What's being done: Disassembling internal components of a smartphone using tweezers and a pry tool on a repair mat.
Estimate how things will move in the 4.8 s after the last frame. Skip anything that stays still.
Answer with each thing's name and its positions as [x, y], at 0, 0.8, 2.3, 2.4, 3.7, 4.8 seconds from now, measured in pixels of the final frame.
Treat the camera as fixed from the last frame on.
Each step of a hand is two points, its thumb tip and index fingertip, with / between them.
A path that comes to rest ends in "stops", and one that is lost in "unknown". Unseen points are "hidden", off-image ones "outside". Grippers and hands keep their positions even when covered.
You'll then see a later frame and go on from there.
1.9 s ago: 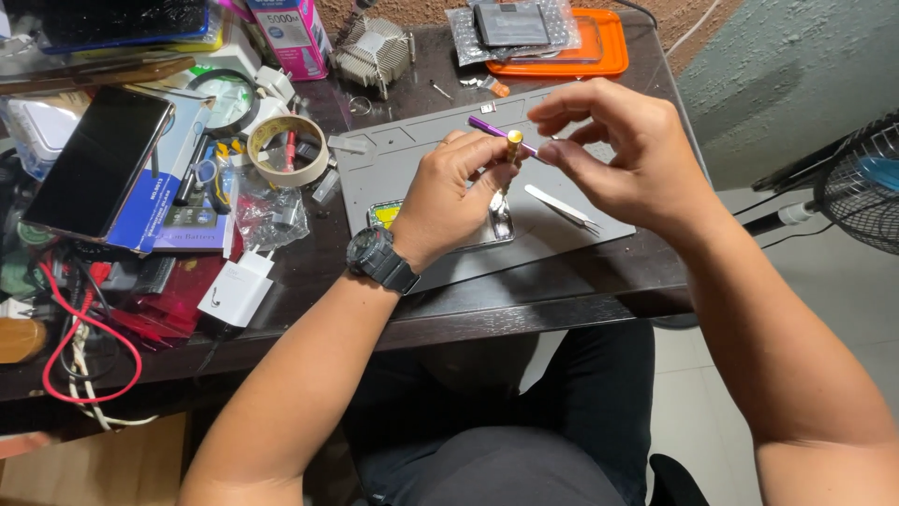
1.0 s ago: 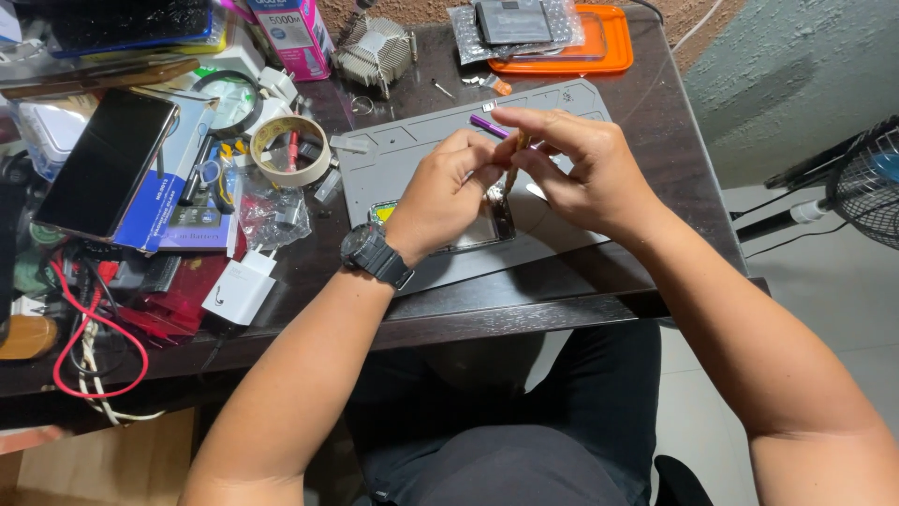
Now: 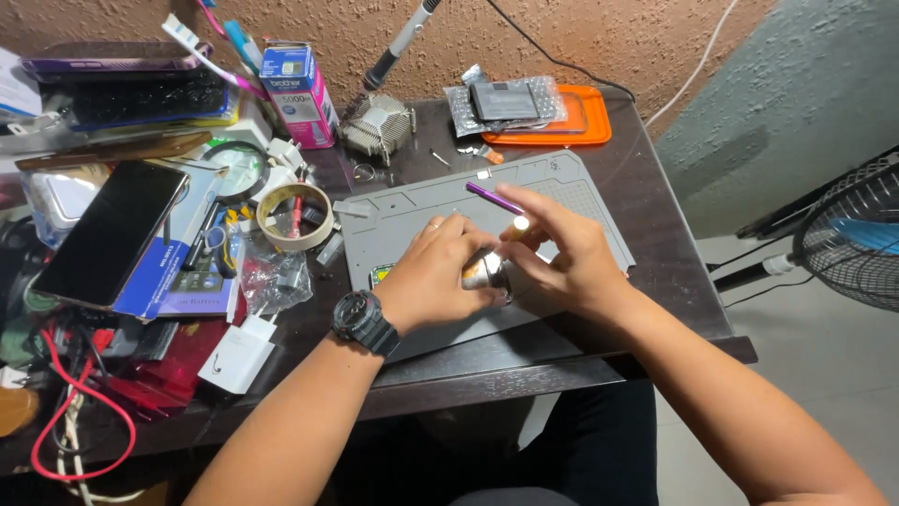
gold precision screwdriver: [513, 236] [575, 126] [561, 128] [561, 127] [554, 137] [549, 145]
right hand: [498, 251]/[494, 191] [550, 146]/[545, 134] [539, 149]/[539, 140] [539, 147]/[539, 139] [536, 157]/[535, 147] [532, 166]/[528, 155]

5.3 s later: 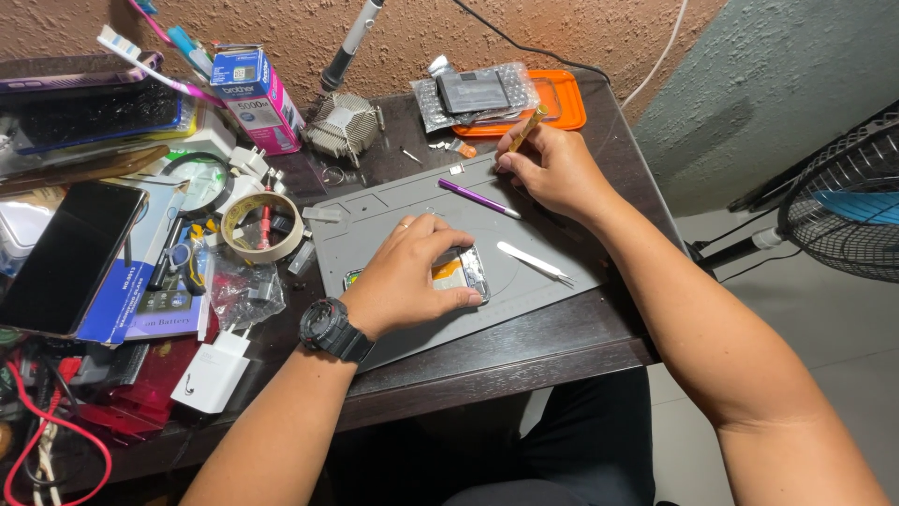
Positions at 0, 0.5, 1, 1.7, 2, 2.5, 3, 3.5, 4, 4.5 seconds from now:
gold precision screwdriver: [523, 134] [520, 135] [514, 138] [513, 137] [512, 137] [542, 117] [505, 197] [494, 221] [487, 226] [484, 209]
left hand: [479, 299]/[468, 243] [478, 300]/[468, 243] [479, 300]/[468, 242] [479, 301]/[467, 245] [479, 301]/[468, 243] [478, 301]/[469, 240] [445, 250]/[455, 227] [445, 248]/[458, 231] [444, 250]/[459, 231] [470, 225]/[457, 203]
right hand: [503, 158]/[498, 149] [504, 157]/[499, 149] [500, 158]/[499, 151] [500, 158]/[497, 151] [499, 159]/[495, 152] [509, 138]/[511, 128] [481, 228]/[478, 216] [479, 241]/[471, 230] [480, 241]/[469, 230] [473, 236]/[478, 226]

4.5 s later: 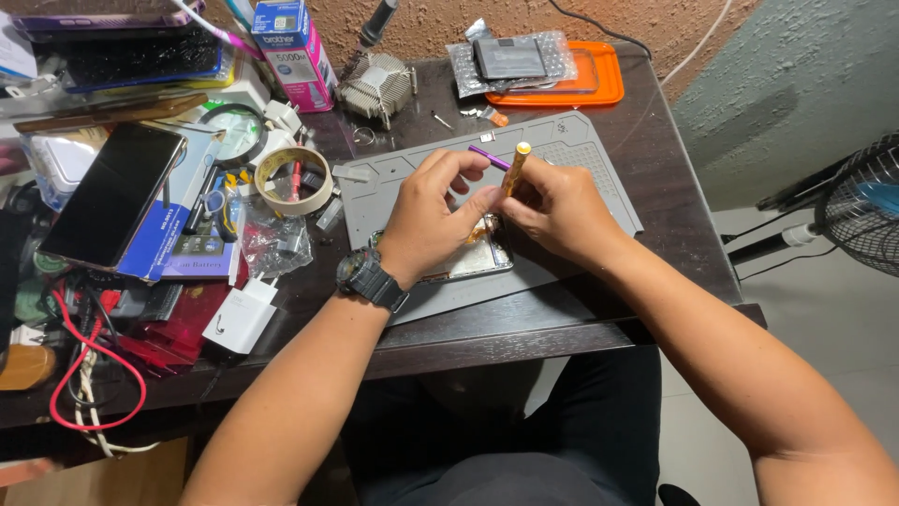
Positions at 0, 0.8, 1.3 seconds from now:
left hand: [498, 189]/[487, 166] [503, 187]/[508, 197] [499, 256]/[493, 202]
right hand: [498, 203]/[504, 193] [506, 173]/[491, 144] [509, 168]/[496, 130]

